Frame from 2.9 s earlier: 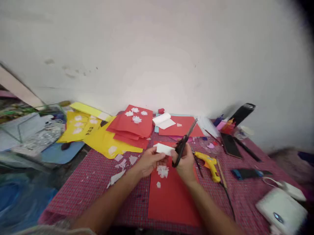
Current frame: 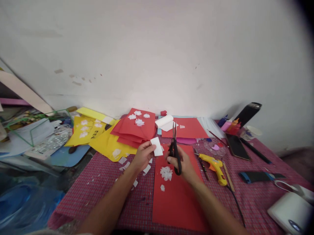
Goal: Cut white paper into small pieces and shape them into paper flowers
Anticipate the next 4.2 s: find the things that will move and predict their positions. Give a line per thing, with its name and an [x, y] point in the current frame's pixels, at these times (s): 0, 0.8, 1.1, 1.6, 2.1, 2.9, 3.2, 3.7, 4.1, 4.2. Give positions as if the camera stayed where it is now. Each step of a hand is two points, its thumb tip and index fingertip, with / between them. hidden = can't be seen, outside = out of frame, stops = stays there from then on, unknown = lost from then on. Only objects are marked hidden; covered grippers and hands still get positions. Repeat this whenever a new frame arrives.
black-handled scissors: [175, 148] [177, 148] [176, 149] [181, 146] [174, 149] [164, 158] stops
folded white paper: [156, 146] [166, 156] [167, 158] [169, 154] [154, 140] stops
left hand: [156, 146]/[157, 146] [165, 158]/[165, 157] [167, 159]/[163, 158] [169, 164]/[170, 155] [152, 143]/[152, 141] stops
right hand: [168, 158]/[169, 148] [168, 157]/[172, 145] [168, 158]/[171, 146] [173, 153]/[177, 147] [169, 155]/[167, 151] [161, 164]/[163, 164] [162, 164]/[162, 162] [162, 164]/[163, 163] [162, 163]/[165, 165] [163, 163]/[165, 165]

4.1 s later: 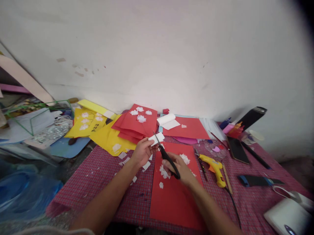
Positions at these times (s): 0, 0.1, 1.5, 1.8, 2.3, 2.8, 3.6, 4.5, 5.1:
black-handled scissors: [165, 155] [165, 155] [166, 154] [169, 151] [181, 143] [180, 143] [179, 144] [178, 144] [176, 146]
folded white paper: [155, 139] [155, 139] [153, 140] [149, 138] [154, 149] [157, 149] [162, 150] [163, 149] [164, 153]
small white paper square: hidden hidden [162, 138] [159, 153] stops
left hand: [155, 141]/[154, 139] [155, 141]/[155, 139] [154, 141]/[153, 140] [151, 139]/[148, 140] [152, 149]/[154, 150] [162, 150]/[163, 153] [163, 152]/[164, 154] [161, 147]/[160, 145] [164, 150]/[163, 149]
right hand: [163, 161]/[165, 163] [163, 160]/[165, 163] [164, 160]/[165, 161] [170, 154]/[164, 156] [179, 145]/[174, 145] [177, 146]/[174, 145] [176, 147]/[173, 146] [169, 152]/[173, 144] [169, 155]/[172, 145]

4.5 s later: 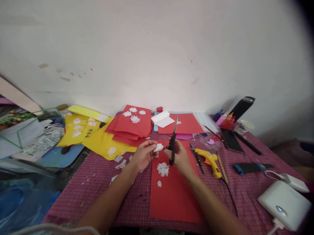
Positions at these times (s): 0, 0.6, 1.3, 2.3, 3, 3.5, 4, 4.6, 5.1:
black-handled scissors: [173, 141] [171, 143] [173, 142] [173, 141] [163, 149] [159, 157] stops
folded white paper: [158, 148] [160, 152] [165, 148] [162, 150] [151, 142] [142, 137] [145, 137] [145, 138] [141, 137]
left hand: [157, 146]/[156, 144] [160, 149]/[159, 147] [162, 152]/[163, 149] [160, 151]/[159, 151] [149, 139]/[151, 141] [141, 135]/[143, 137] [143, 135]/[145, 137] [143, 136]/[145, 138] [141, 136]/[142, 138]
right hand: [165, 150]/[169, 141] [165, 154]/[167, 143] [168, 149]/[167, 145] [166, 149]/[168, 143] [165, 155]/[159, 157] [161, 164]/[154, 165] [162, 161]/[155, 162] [161, 161]/[155, 163] [161, 165]/[156, 166]

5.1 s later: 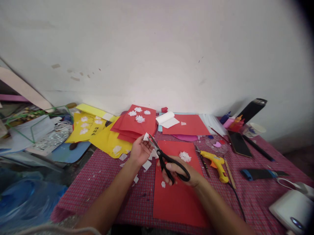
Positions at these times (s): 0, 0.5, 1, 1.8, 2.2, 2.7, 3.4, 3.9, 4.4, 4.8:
black-handled scissors: [164, 157] [163, 159] [165, 154] [168, 151] [170, 149] [165, 154] [166, 154] [166, 154] [169, 151] [165, 155]
folded white paper: [146, 137] [147, 137] [151, 136] [156, 140] [152, 136] [145, 134] [147, 135] [150, 139] [150, 139] [144, 136]
left hand: [145, 136]/[147, 137] [146, 136]/[147, 137] [148, 135]/[150, 137] [155, 141]/[155, 143] [151, 138]/[151, 139] [144, 135]/[147, 136] [145, 135]/[148, 137] [150, 140]/[151, 139] [148, 140]/[150, 140] [144, 138]/[146, 137]
right hand: [166, 165]/[160, 166] [164, 167]/[159, 168] [168, 160]/[159, 161] [175, 156]/[163, 159] [177, 156]/[165, 157] [172, 163]/[162, 163] [171, 162]/[162, 163] [171, 162]/[163, 163] [174, 158]/[163, 158] [170, 164]/[162, 165]

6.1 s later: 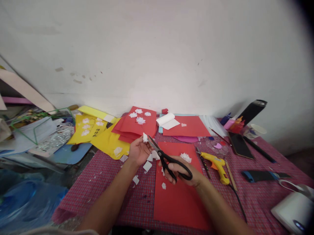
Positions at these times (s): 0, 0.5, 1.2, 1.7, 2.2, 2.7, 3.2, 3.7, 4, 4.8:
black-handled scissors: [164, 157] [165, 154] [165, 155] [164, 155] [165, 155] [169, 152] [165, 156] stops
folded white paper: [145, 138] [153, 142] [147, 136] [147, 137] [148, 138] [150, 139] [146, 137] stops
left hand: [145, 139]/[146, 139] [152, 143]/[154, 144] [145, 137]/[147, 138] [145, 137]/[147, 138] [148, 139]/[148, 139] [148, 140]/[150, 141] [144, 138]/[146, 139] stops
right hand: [169, 166]/[161, 165] [170, 163]/[162, 162] [170, 165]/[162, 164] [168, 165]/[162, 165] [169, 165]/[162, 165] [174, 161]/[164, 160] [170, 166]/[161, 164] stops

